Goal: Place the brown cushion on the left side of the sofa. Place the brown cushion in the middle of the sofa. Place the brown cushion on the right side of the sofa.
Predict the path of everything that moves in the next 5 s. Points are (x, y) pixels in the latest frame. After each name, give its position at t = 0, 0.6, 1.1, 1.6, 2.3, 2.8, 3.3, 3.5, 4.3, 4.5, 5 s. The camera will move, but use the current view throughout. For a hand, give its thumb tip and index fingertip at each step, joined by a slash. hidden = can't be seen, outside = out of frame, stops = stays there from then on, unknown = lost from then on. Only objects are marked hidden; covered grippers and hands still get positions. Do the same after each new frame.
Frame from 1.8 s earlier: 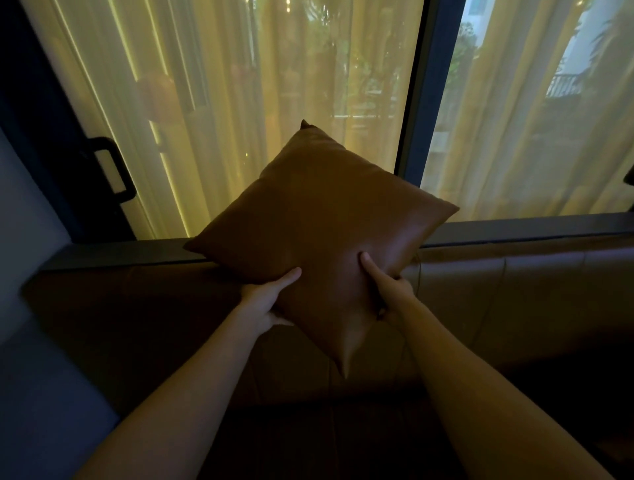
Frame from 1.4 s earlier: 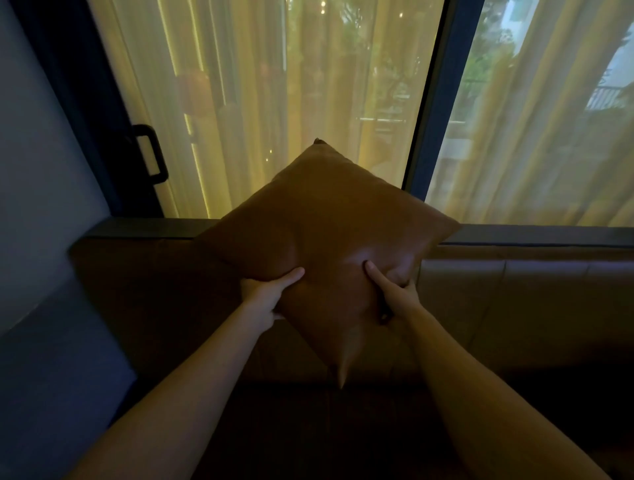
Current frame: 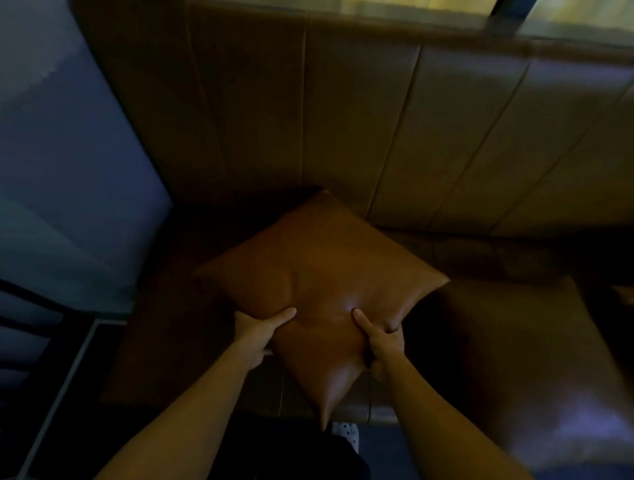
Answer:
dark brown leather cushion: (530, 371) (530, 371) (530, 371) (530, 371) (521, 367) (523, 348) (477, 308) (474, 309) (436, 302) stops
left hand: (298, 309)/(255, 296) (292, 321)/(254, 317) (319, 314)/(298, 309) (506, 337)/(464, 327) (529, 356)/(449, 335) (538, 337)/(464, 312) (489, 292)/(436, 270) (487, 288)/(435, 266) outside/(628, 291) outside outside
right hand: (352, 309)/(381, 310) (331, 320)/(358, 332) (388, 328)/(391, 327) (577, 347)/(572, 344) (599, 352)/(599, 350) (609, 340)/(617, 333) (554, 302)/(558, 298) (555, 298)/(559, 297) outside outside outside

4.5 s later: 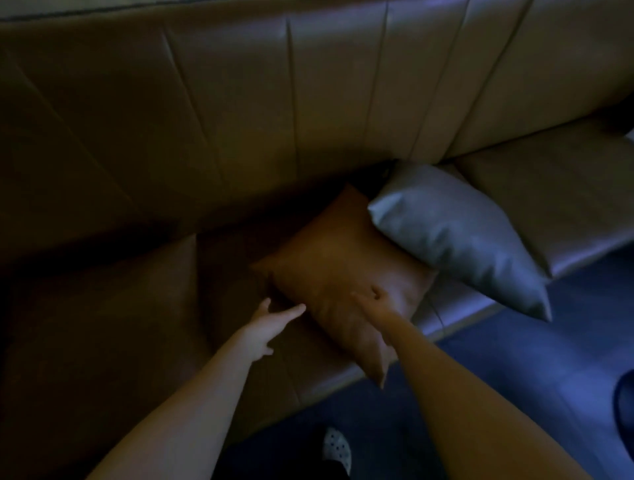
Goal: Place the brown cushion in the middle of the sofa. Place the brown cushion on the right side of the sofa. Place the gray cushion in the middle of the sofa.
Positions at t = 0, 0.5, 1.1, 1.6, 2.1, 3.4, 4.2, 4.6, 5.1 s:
tan brown leather cushion: (345, 275) (345, 275) (332, 277) (277, 278) (287, 274) stops
gray cushion: (458, 236) (458, 236) (458, 236) (458, 236) (458, 236) (464, 223) (471, 223) stops
left hand: (306, 308)/(269, 298) (349, 293)/(308, 299) (320, 294)/(269, 285) (240, 307)/(206, 288) (264, 273)/(221, 249) (428, 211)/(398, 198) (423, 200)/(383, 189) (444, 221)/(390, 239) (467, 227)/(410, 256)
right hand: (353, 293)/(369, 289) (387, 289)/(413, 300) (365, 291)/(392, 287) (291, 307)/(329, 299) (339, 272)/(347, 279) (494, 231)/(512, 237) (493, 228)/(509, 235) (480, 195)/(497, 191) (494, 176)/(493, 170)

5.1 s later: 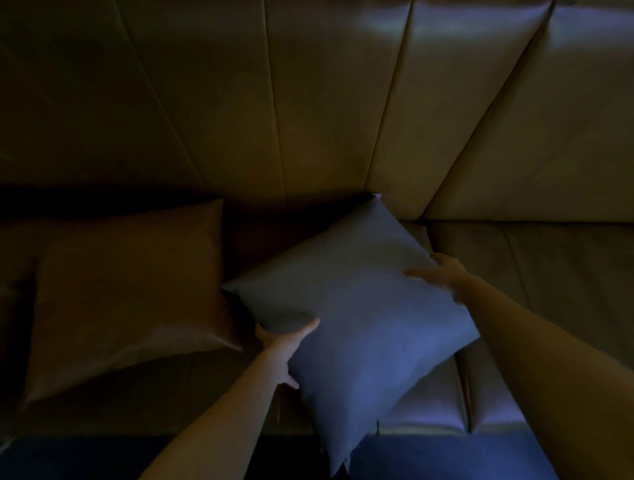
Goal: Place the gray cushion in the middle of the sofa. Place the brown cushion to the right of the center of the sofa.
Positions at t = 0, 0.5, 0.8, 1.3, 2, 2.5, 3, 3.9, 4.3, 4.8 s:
tan brown leather cushion: (134, 292) (134, 292) (134, 292) (134, 292) (134, 292) (134, 292) (134, 292) (127, 222) (150, 224) (153, 220)
gray cushion: (357, 317) (359, 316) (359, 311) (342, 206) (346, 210) stops
left hand: (324, 324)/(259, 326) (327, 315)/(265, 324) (325, 311)/(268, 311) (295, 226)/(246, 187) (259, 217)/(228, 202) (83, 232)/(70, 225) (73, 271)/(49, 277) (67, 230)/(53, 211) (91, 229)/(72, 208) (81, 217)/(54, 202)
right hand: (404, 271)/(425, 260) (400, 269)/(424, 252) (406, 267)/(424, 251) (405, 231)/(423, 222) (375, 233)/(385, 236) (201, 236)/(230, 241) (161, 259)/(195, 258) (151, 208)/(211, 208) (180, 216)/(224, 213) (184, 214)/(223, 212)

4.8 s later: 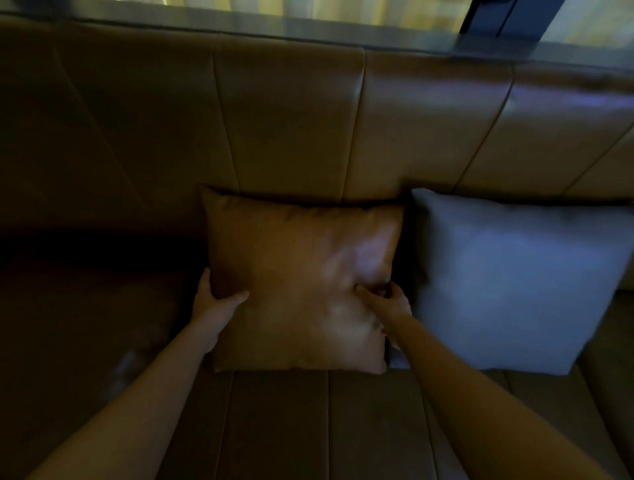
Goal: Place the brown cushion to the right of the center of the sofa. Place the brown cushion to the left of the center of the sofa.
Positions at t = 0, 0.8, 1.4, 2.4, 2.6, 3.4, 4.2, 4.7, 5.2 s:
dark brown leather cushion: (84, 341) (84, 341) (84, 341) (76, 369) (87, 335) (114, 299) (109, 280) (112, 272) (112, 272)
tan brown leather cushion: (301, 285) (335, 285) stops
left hand: (248, 284)/(208, 263) (17, 305)/(16, 285) outside outside outside outside/(1, 263) (2, 265)/(2, 243) outside outside
right hand: (354, 284)/(377, 280) (165, 291)/(214, 281) (85, 342)/(136, 335) (53, 347)/(148, 338) (36, 325)/(159, 307) (114, 279)/(190, 270) (74, 278)/(171, 264) (105, 276)/(171, 261) outside

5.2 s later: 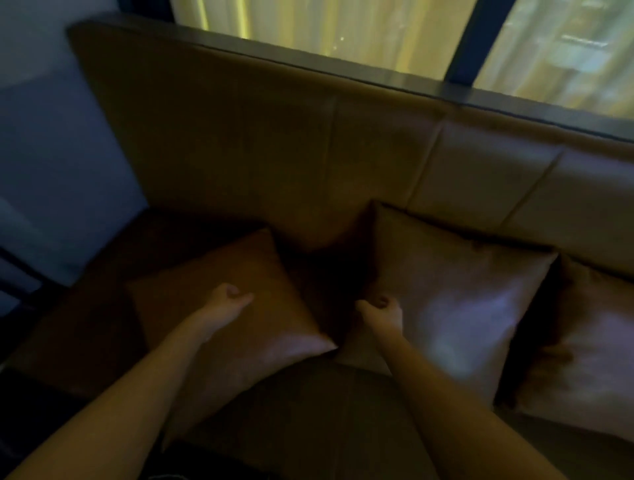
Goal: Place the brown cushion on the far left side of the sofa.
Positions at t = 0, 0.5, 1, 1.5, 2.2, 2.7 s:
reddish-brown leather cushion: (230, 325) (230, 325) (228, 322) (228, 321) (279, 256) (274, 257)
left hand: (250, 292)/(237, 291) (185, 314)/(150, 314) (191, 313)/(151, 319) (190, 311)/(165, 305) (244, 255)/(221, 228) (238, 255)/(220, 233)
right hand: (358, 303)/(378, 295) (265, 299)/(288, 289) (259, 290)/(291, 278) (255, 302)/(298, 295) (307, 286)/(346, 278) (308, 286)/(345, 277)

